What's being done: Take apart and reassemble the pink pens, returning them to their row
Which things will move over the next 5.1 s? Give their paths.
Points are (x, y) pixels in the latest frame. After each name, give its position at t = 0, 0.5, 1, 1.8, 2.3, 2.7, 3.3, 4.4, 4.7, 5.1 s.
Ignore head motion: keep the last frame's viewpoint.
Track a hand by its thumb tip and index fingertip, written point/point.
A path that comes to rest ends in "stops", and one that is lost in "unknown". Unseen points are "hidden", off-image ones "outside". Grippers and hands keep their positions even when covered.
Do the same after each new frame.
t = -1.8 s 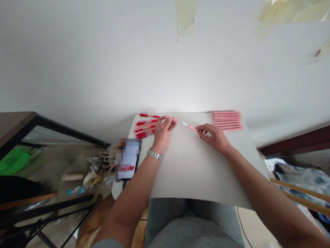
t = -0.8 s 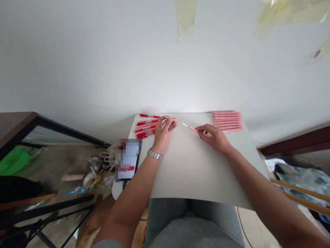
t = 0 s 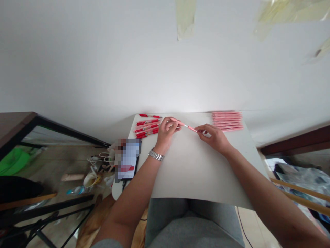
left hand: (178, 122)/(176, 122) (182, 125)/(179, 124) (181, 125)/(179, 123) (182, 125)/(181, 124) (182, 125)/(183, 124) (183, 126)/(184, 124) (183, 125)/(183, 124) (178, 122)/(179, 121) stops
right hand: (199, 133)/(195, 131) (199, 133)/(195, 131) (199, 133)/(195, 131) (199, 133)/(194, 131) (199, 133)/(194, 130) (200, 132)/(194, 129) (201, 130)/(196, 125) (202, 129)/(201, 128) stops

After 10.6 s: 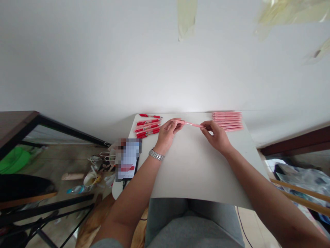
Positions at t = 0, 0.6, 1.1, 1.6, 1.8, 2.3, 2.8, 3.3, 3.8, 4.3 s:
pink pen: (189, 123) (189, 125) (188, 125) (189, 125) (189, 125) (193, 124) (197, 123) stops
left hand: (176, 121)/(181, 120) (177, 122)/(182, 120) (177, 122)/(179, 121) (178, 123)/(181, 121) (178, 123)/(181, 121) (181, 126)/(180, 125) (186, 130)/(183, 129) (186, 130)/(184, 129) (187, 132)/(188, 129) (187, 132)/(189, 129)
right hand: (202, 129)/(202, 127) (204, 128)/(201, 129) (201, 130)/(201, 128) (201, 129)/(201, 129) (201, 129)/(202, 129) (205, 125)/(206, 121) (207, 122)/(206, 120) (207, 122)/(208, 120) (210, 122)/(211, 120) (212, 121)/(216, 118)

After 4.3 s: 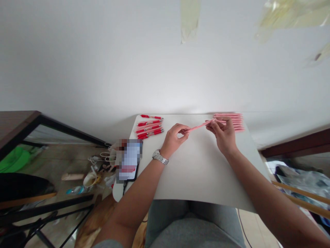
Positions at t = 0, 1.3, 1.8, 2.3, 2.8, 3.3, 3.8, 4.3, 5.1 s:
pink pen: (201, 125) (204, 134) (205, 134) (205, 135) (205, 134) (205, 135) (207, 128) (196, 134) (196, 132)
left hand: (189, 133)/(190, 130) (180, 131)/(185, 129) (180, 130)/(185, 129) (180, 130)/(185, 129) (180, 130)/(185, 129) (181, 129)/(185, 129) (183, 129)/(186, 129) (193, 135)/(193, 134) (189, 132)/(189, 131)
right hand: (213, 123)/(217, 120) (213, 122)/(215, 123) (213, 123)/(213, 122) (212, 123)/(213, 122) (213, 122)/(214, 122) (213, 122)/(213, 120) (205, 128)/(202, 123) (198, 137)/(196, 134) (201, 133)/(199, 132)

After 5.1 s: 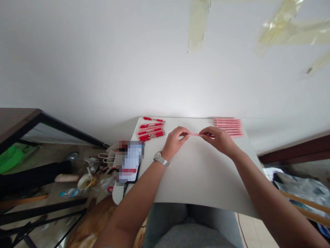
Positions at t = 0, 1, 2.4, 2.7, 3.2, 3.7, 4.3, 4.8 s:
pink pen: (197, 135) (229, 126) stops
left hand: (190, 135)/(190, 134) (187, 133)/(188, 133) (187, 133)/(188, 134) (187, 133)/(188, 134) (187, 134)/(188, 135) (188, 133)/(188, 135) (185, 132)/(185, 133) (184, 130)/(184, 132)
right hand: (202, 136)/(200, 136) (233, 128)/(231, 127) (230, 128)/(228, 127) (229, 128)/(227, 127) (229, 128)/(227, 127) (230, 128)/(226, 127) (227, 127)/(225, 128) (204, 134)/(204, 135)

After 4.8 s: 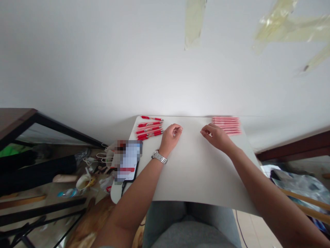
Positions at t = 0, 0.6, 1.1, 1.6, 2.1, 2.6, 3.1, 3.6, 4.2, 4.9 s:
pink pen: (151, 127) (151, 127) (151, 127) (151, 127) (151, 127) (151, 127) (151, 127) (151, 127) (155, 119) (193, 120)
left hand: (182, 129)/(182, 130) (183, 130)/(183, 131) (182, 129)/(182, 131) (183, 129)/(183, 131) (173, 124)/(174, 124) (150, 121)/(150, 121) (150, 122)/(150, 123) (150, 123)/(151, 123) (148, 120)/(148, 121) (188, 122)/(187, 122)
right hand: (202, 132)/(202, 134) (196, 134)/(198, 138) (195, 134)/(198, 137) (193, 135)/(196, 136) stops

